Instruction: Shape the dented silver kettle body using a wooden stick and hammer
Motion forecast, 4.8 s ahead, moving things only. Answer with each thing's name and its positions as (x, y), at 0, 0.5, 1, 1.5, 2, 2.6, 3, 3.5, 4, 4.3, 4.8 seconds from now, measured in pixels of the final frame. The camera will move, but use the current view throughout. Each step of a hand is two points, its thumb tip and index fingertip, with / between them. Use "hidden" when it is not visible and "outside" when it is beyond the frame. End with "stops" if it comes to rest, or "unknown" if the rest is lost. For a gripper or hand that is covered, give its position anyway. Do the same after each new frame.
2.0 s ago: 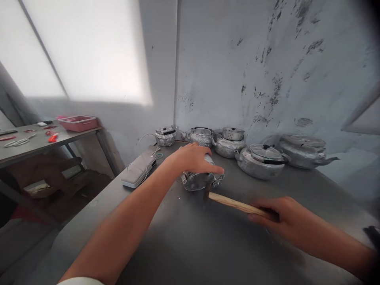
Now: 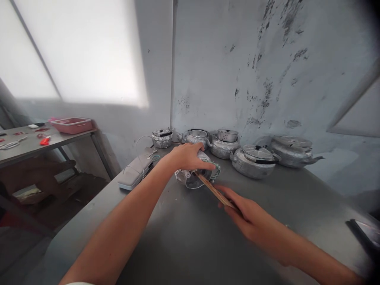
dented silver kettle: (196, 171) (204, 177) (206, 178) (206, 179) (206, 178) (206, 176) (204, 175) (195, 177) (192, 182) stops
wooden-handled hammer: (217, 194) (220, 200) (221, 202) (222, 203) (221, 200) (225, 198) (223, 201) (226, 196) (226, 191) (230, 190) (230, 194)
left hand: (217, 168)/(204, 152) (227, 174)/(217, 153) (229, 175)/(219, 161) (230, 176)/(219, 161) (232, 171)/(219, 161) (230, 169)/(218, 160) (227, 164)/(215, 157) (214, 168)/(209, 155) (217, 167)/(208, 163) (216, 170)/(203, 174) (220, 170)/(208, 173)
right hand: (225, 206)/(214, 191) (229, 214)/(217, 203) (229, 215)/(216, 204) (228, 211)/(222, 209) (227, 207)/(220, 202) (229, 208)/(218, 194) (232, 212)/(224, 197) (240, 208)/(247, 214) (244, 204)/(250, 206) (246, 203)/(247, 198) (241, 203)/(253, 211)

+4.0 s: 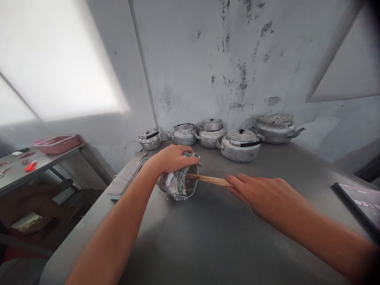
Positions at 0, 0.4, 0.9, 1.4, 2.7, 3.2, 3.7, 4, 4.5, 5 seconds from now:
dented silver kettle: (178, 179) (179, 178) (179, 177) hidden (184, 170) stops
left hand: (199, 159)/(193, 156) (198, 162)/(189, 168) (203, 161)/(194, 166) unknown
right hand: (231, 189)/(238, 190) (232, 188)/(234, 183) (228, 189)/(241, 194) (222, 184)/(236, 189) (226, 187)/(238, 192) (226, 189)/(240, 195) (227, 189)/(240, 195) (227, 190)/(239, 194) (226, 186)/(240, 192) (227, 182)/(241, 188)

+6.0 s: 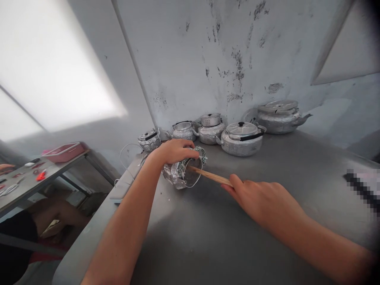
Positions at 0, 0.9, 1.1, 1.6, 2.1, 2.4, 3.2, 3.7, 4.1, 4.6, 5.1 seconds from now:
dented silver kettle: (183, 169) (183, 170) (183, 169) (184, 169) (184, 169) (184, 169) (185, 168) (185, 167) (187, 167) (189, 165) (191, 166)
wooden-handled hammer: (217, 178) (216, 179) (217, 177) (219, 178) (217, 180) (218, 183) (216, 179) (218, 177) (220, 179) (222, 182) (219, 189)
left hand: (200, 156)/(195, 153) (200, 156)/(197, 154) (200, 156)/(197, 153) (200, 155)/(196, 152) (200, 157)/(197, 151) (199, 157)/(197, 152) (204, 156)/(193, 151) (205, 154)/(194, 152) (208, 152)/(197, 151) (206, 151)/(202, 147) (207, 161)/(205, 147)
right hand: (228, 187)/(241, 192) (261, 193)/(224, 179) (259, 192)/(226, 180) (255, 192)/(227, 180) (239, 192)/(225, 177) (230, 193)/(224, 180) (229, 190)/(225, 183) (232, 189)/(231, 185) (235, 190)/(236, 191) (237, 192)/(240, 197) (231, 198)/(235, 211)

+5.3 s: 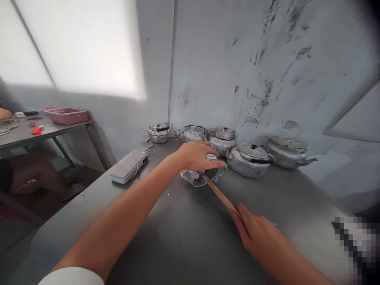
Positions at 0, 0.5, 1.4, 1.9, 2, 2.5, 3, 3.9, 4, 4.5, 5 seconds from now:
wooden-handled hammer: (223, 199) (222, 197) (224, 193) (221, 191) (218, 192) (218, 189) (217, 189) (222, 187) (223, 184) (224, 186) (226, 189)
left hand: (227, 164)/(219, 158) (223, 161)/(218, 156) (223, 160)/(217, 155) (221, 159)/(216, 155) (220, 158)/(216, 155) (218, 157)/(215, 155) (218, 156)/(215, 154) (219, 156)/(215, 154) (219, 156)/(215, 154) (221, 156)/(216, 154) (223, 158)/(217, 154)
right hand: (233, 212)/(234, 222) (233, 213)/(238, 223) (234, 209)/(237, 214) (232, 203)/(221, 190) (230, 205)/(218, 189) (231, 203)/(218, 186) (230, 203)/(219, 188) (232, 199)/(233, 204) (236, 200)/(237, 205) (237, 200)/(242, 205) (241, 204)/(247, 213)

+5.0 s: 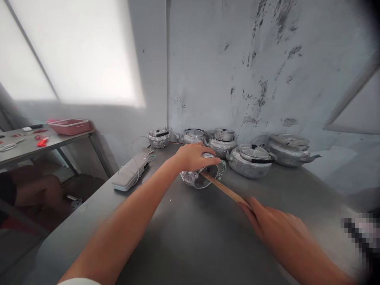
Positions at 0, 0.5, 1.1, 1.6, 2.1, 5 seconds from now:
right hand: (244, 207)/(251, 216) (246, 211)/(253, 219) (245, 216)/(237, 211) (241, 211)/(234, 209) (240, 210)/(236, 214) unknown

